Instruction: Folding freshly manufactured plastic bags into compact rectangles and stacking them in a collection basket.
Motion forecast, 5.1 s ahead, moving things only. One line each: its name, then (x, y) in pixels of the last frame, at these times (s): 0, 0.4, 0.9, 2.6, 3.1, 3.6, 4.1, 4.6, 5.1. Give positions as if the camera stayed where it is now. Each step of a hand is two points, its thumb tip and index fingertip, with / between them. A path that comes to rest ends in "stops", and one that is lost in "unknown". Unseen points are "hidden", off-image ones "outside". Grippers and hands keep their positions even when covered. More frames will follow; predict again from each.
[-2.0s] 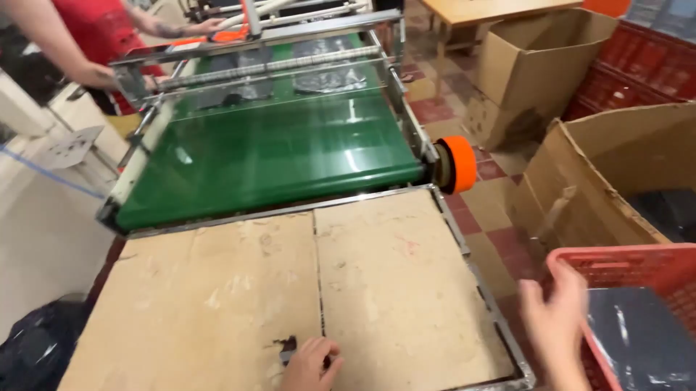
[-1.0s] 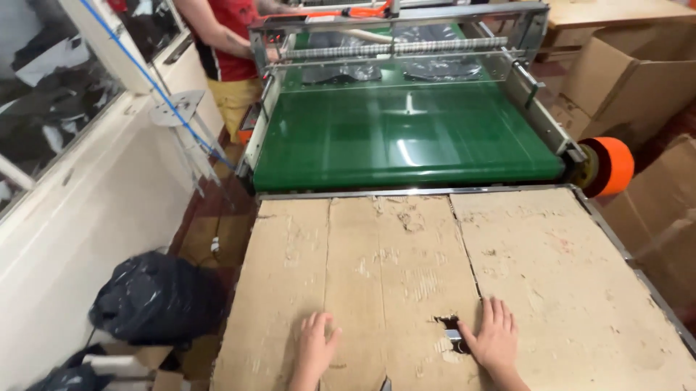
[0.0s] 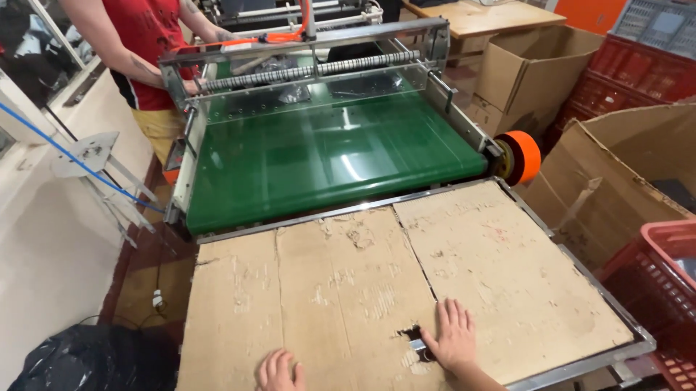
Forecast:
dark gray plastic bag bundle: (266, 87) (266, 87) (266, 87) (266, 87) (266, 87) (266, 87) (266, 87) (266, 87) (279, 189)
dark gray plastic bag bundle: (363, 74) (363, 74) (363, 74) (363, 74) (363, 74) (363, 74) (363, 74) (363, 74) (431, 185)
left hand: (298, 362)/(291, 354) (298, 358)/(292, 351) (299, 359)/(293, 351) (295, 361)/(287, 351) (287, 370)/(282, 362) (294, 328)/(293, 327) (300, 237)/(309, 243) (289, 211)/(301, 217) (279, 253)/(275, 251)

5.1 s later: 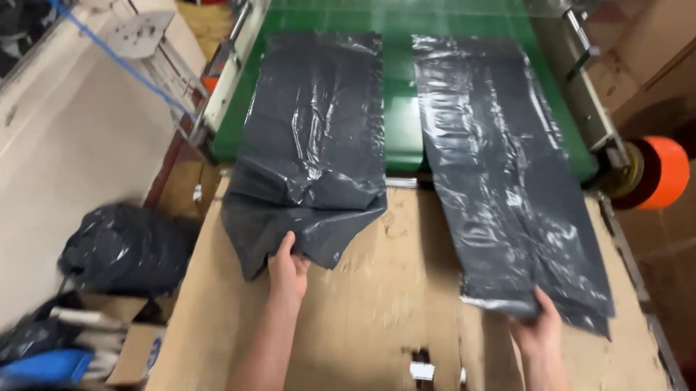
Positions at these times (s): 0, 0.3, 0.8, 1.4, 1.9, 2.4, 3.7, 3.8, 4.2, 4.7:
dark gray plastic bag bundle: (310, 152) (252, 307) (268, 309) (247, 376) (252, 350) outside (291, 257) (280, 257) (262, 280) (258, 314)
dark gray plastic bag bundle: (506, 179) (516, 260) stops
left hand: (291, 232)/(288, 226) outside (302, 298)/(311, 278) outside outside outside (226, 328)/(225, 326) (228, 342)/(223, 338) (217, 358)/(209, 357) (222, 390)/outside
right hand: (531, 289)/(529, 282) (430, 380)/(394, 373) outside/(380, 361) (376, 377)/(355, 390) outside outside/(356, 383) (368, 212)/(372, 202) (385, 240)/(393, 231) (392, 338)/(401, 332) (409, 364)/(403, 357)

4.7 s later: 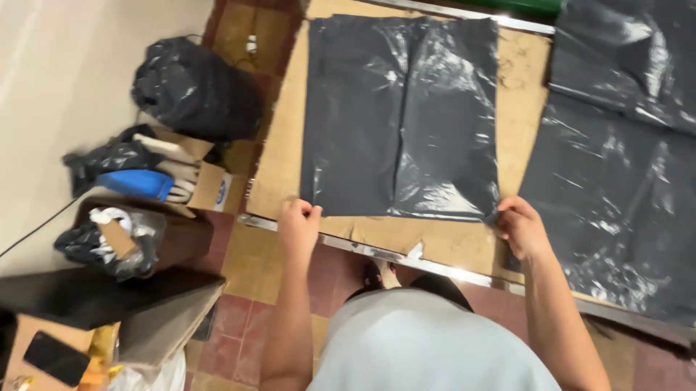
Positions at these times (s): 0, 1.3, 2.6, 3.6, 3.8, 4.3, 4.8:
dark gray plastic bag bundle: (401, 117) (397, 121) (400, 135) (392, 175) (392, 178) (397, 181) (403, 185)
left hand: (318, 208)/(308, 210) (405, 222)/(403, 202) (388, 132)/(381, 122) (304, 129)/(295, 121) (387, 150)/(381, 124) (358, 202)/(343, 168) (346, 240)/(337, 238)
right hand: (500, 215)/(498, 207) (484, 202)/(499, 187) (466, 85)/(474, 58) (452, 216)/(455, 195) (400, 159)/(409, 129) (406, 173)/(426, 145) (380, 255)/(387, 213)

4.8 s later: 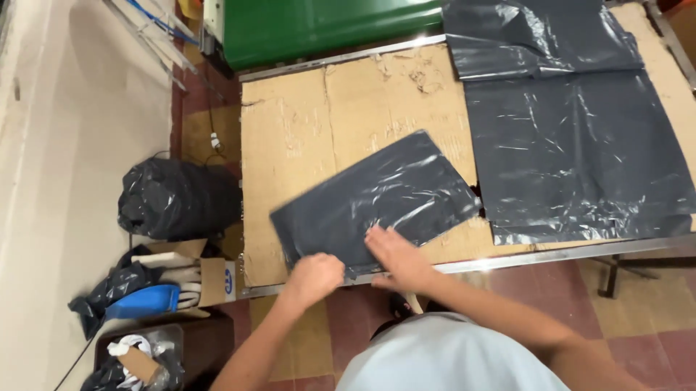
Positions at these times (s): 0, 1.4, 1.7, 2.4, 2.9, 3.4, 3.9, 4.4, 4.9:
dark gray plastic bag bundle: (375, 206) (368, 219) stops
dark gray plastic bag bundle: (565, 114) (519, 102) (515, 92) (550, 170) (517, 151) (522, 145) (510, 156) (525, 186) (522, 180)
left hand: (343, 275)/(334, 277) (582, 244)/(556, 192) (523, 209)/(530, 191) (588, 157)/(602, 136) (471, 102)/(449, 102) (581, 124)/(566, 94) (568, 109)/(565, 102) (446, 124)/(474, 129) (565, 156)/(560, 128)
right hand: (379, 277)/(369, 236) (636, 146)/(642, 137) outside outside (639, 64)/(633, 61) (584, 96)/(573, 79) (579, 44)/(590, 32) (681, 160)/(688, 156) (602, 164)/(607, 125)

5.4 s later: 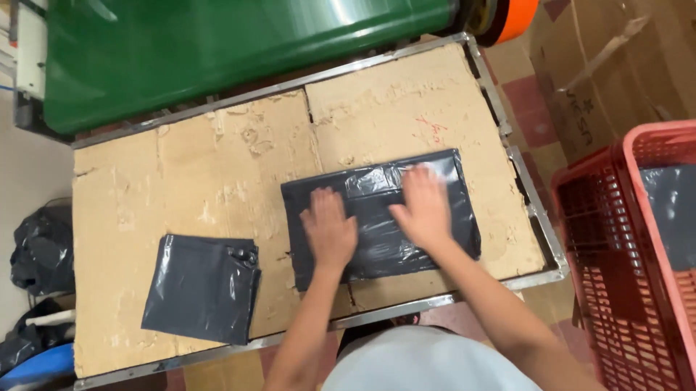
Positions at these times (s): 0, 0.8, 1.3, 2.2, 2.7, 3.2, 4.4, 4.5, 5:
dark gray plastic bag bundle: (202, 288) (202, 288) (202, 288) (202, 288) (220, 281) (259, 289) hidden hidden hidden
dark gray plastic bag bundle: (381, 219) (377, 219) (387, 227) (304, 264) (205, 287) (248, 297) hidden hidden hidden
dark gray plastic bag bundle: hidden hidden hidden hidden hidden hidden (129, 58) (121, 65) (109, 270)
dark gray plastic bag bundle: hidden hidden hidden hidden hidden hidden outside (352, 2) (383, 161)
left hand: (354, 218)/(338, 194) (349, 295)/(338, 291) (338, 217)/(335, 218) (223, 310)/(201, 319) (155, 280)/(137, 282) (205, 286)/(181, 271) (146, 140)/(167, 132) (140, 164)/(154, 158) outside
right hand: (386, 206)/(401, 173) (368, 291)/(354, 264) (424, 253)/(421, 255) (323, 275)/(330, 249) (241, 277)/(249, 256) (283, 270)/(285, 261) (379, 67)/(366, 74) (370, 79)/(369, 85) (389, 299)/(390, 311)

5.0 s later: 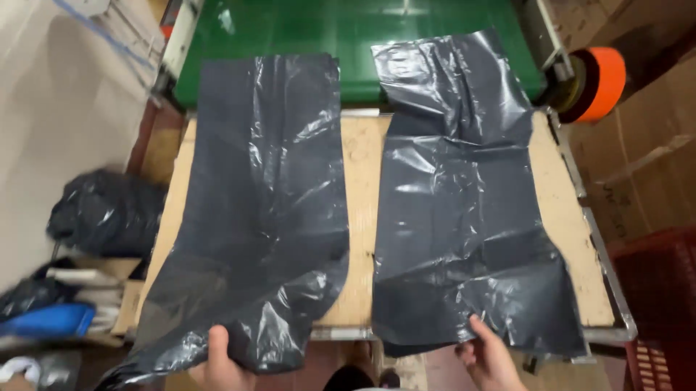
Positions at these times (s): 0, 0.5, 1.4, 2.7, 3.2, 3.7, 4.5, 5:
dark gray plastic bag bundle: (261, 212) (263, 340) (263, 219) (256, 236) (261, 259) (260, 266) (261, 259) (272, 269)
dark gray plastic bag bundle: (465, 195) (465, 201) (465, 201) (465, 201) (465, 201) (465, 201) (459, 216) (448, 214)
left hand: (216, 324)/(210, 316) outside (200, 302)/(196, 311) (184, 202)/(225, 206) (195, 242)/(180, 231) (224, 340)/(219, 335) (215, 256)/(203, 250) (374, 313)/(374, 296)
right hand: (471, 315)/(470, 327) (346, 389)/(348, 360) (354, 263)/(367, 252) (316, 225)/(320, 225) (346, 285)/(338, 277) (251, 335)/(241, 298) (427, 293)/(434, 287) (514, 311)/(541, 297)

